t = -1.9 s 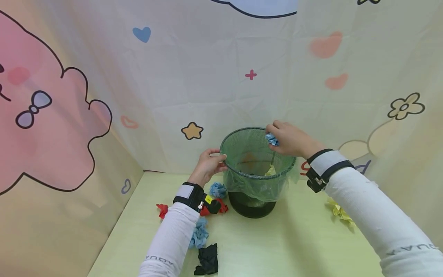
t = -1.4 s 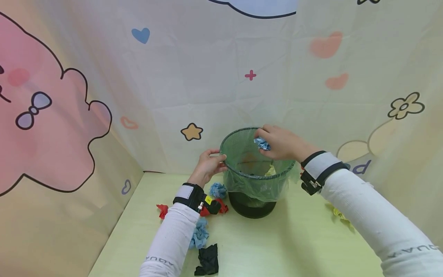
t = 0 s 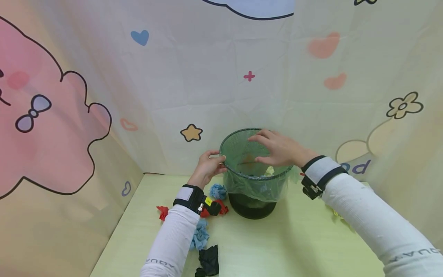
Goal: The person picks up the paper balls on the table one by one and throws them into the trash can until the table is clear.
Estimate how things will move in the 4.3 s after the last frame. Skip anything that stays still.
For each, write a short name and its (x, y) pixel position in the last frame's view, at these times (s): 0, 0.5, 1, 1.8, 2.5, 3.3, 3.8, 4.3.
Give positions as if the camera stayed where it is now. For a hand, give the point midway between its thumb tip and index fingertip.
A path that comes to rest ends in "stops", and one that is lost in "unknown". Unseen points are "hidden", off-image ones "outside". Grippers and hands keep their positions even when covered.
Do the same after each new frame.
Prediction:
yellow crumpled paper ball: (338, 215) (338, 215) (338, 215) (338, 215) (338, 215) (338, 215) (323, 211) (319, 214)
right hand: (254, 149) (267, 143) (284, 140) (306, 159) (316, 189) (327, 206) (320, 208) (317, 210)

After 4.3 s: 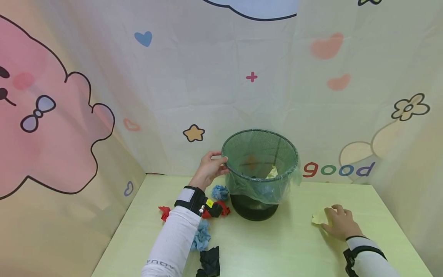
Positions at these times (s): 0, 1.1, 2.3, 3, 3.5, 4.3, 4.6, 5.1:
yellow crumpled paper ball: (320, 219) (317, 226) (319, 203) (321, 180) (318, 162) (318, 143) (310, 140) (292, 139)
right hand: (320, 212) (314, 222) (315, 197) (316, 178) (314, 161) (313, 143) (306, 141) (289, 140)

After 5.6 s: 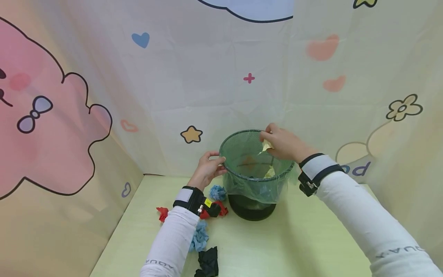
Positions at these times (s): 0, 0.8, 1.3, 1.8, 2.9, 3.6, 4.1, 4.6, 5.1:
yellow crumpled paper ball: (267, 145) (257, 148) (259, 173) stops
right hand: (266, 146) (256, 147) (252, 148) (255, 145) (289, 145) (289, 151) stops

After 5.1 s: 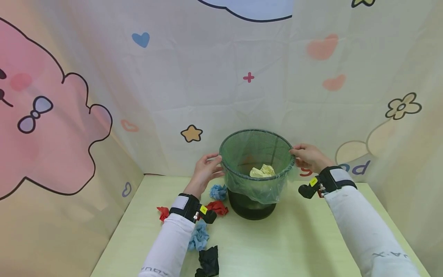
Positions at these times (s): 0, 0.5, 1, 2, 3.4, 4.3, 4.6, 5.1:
black crumpled paper ball: (208, 262) (208, 262) (208, 262) (208, 262) (213, 257) (219, 236) (217, 228) (212, 215)
left hand: (223, 155) (218, 169) (225, 203) (226, 250) (221, 253) (227, 233) (226, 225) (220, 212)

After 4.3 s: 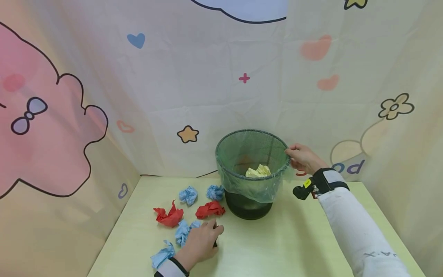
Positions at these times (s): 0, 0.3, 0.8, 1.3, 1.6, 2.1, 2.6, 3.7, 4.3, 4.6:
black crumpled paper ball: (215, 235) (213, 228) (208, 215) (207, 196) (208, 185) (208, 170) (223, 155) (240, 148) (241, 148) (244, 149)
left hand: (224, 234) (222, 225) (217, 212) (216, 194) (217, 186) (217, 170) (231, 156) (248, 150) (251, 150) (252, 150)

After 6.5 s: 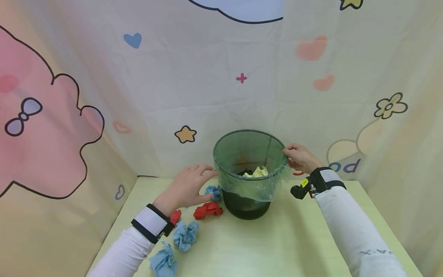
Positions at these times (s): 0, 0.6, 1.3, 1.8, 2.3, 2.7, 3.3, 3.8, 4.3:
light blue crumpled paper ball: (163, 262) (163, 262) (163, 262) (172, 262) (169, 262) (168, 261) (169, 251) (178, 231) (191, 208)
left hand: (219, 181) (210, 212) (190, 239) (186, 252) (183, 256) (179, 255) (178, 245) (185, 227) (197, 205)

